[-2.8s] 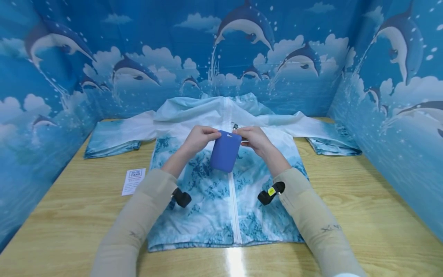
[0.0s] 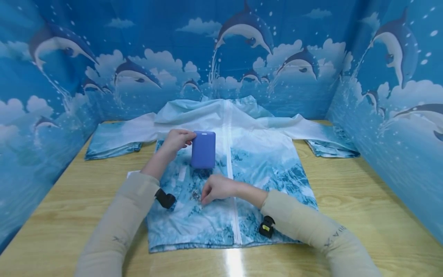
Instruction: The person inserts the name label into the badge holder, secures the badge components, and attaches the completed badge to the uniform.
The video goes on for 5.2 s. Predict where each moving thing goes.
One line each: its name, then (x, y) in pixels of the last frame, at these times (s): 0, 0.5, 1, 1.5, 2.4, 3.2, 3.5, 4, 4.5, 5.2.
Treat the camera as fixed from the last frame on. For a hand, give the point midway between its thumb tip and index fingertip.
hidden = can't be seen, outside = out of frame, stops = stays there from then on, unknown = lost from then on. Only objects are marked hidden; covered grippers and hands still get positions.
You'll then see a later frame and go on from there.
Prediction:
blue badge holder frame with clear window: (204, 150) (206, 151) (206, 150) (208, 147) (210, 141) (217, 140) (220, 143) (221, 147) (220, 144) (222, 143)
solid blue badge holder back cover: (204, 150) (206, 151) (206, 150) (208, 147) (210, 141) (217, 140) (220, 143) (221, 147) (220, 144) (221, 143)
left hand: (195, 135) (197, 136) (198, 136) (198, 132) (196, 130) (199, 137) (202, 142) (206, 144) stops
right hand: (201, 204) (199, 203) (200, 192) (211, 167) (221, 152) (231, 144) (234, 142) (235, 142) (235, 139) (237, 138)

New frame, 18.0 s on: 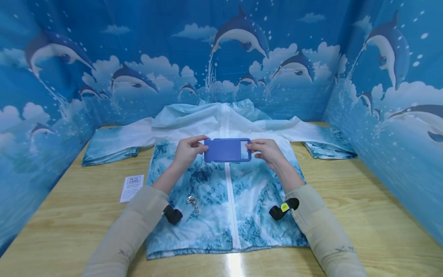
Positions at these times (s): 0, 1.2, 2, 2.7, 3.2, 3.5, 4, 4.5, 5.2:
blue badge holder frame with clear window: (232, 150) (235, 150) (236, 150) (239, 149) (240, 149) stops
solid blue badge holder back cover: (222, 150) (221, 151) (219, 150) (217, 150) (215, 150) (214, 150) (211, 149) (202, 151) (192, 170)
left hand: (207, 142) (206, 142) (204, 142) (201, 142) (199, 142) (199, 142) (196, 141) (186, 144) (179, 161)
right hand: (246, 143) (248, 144) (250, 143) (253, 143) stops

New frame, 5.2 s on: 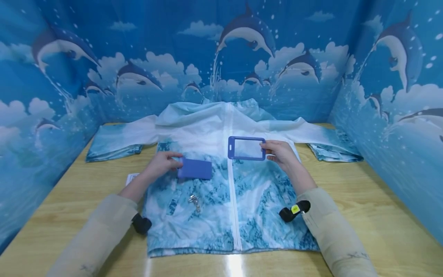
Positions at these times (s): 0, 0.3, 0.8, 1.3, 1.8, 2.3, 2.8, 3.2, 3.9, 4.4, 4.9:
white printed name label: (132, 178) (132, 178) (132, 178) (132, 178) (132, 178) (132, 178) (132, 178) (134, 186) stops
left hand: (182, 160) (182, 163) (178, 163) (169, 159) (147, 158) (135, 171) (134, 176) (131, 177) (131, 181) (132, 181) (135, 178)

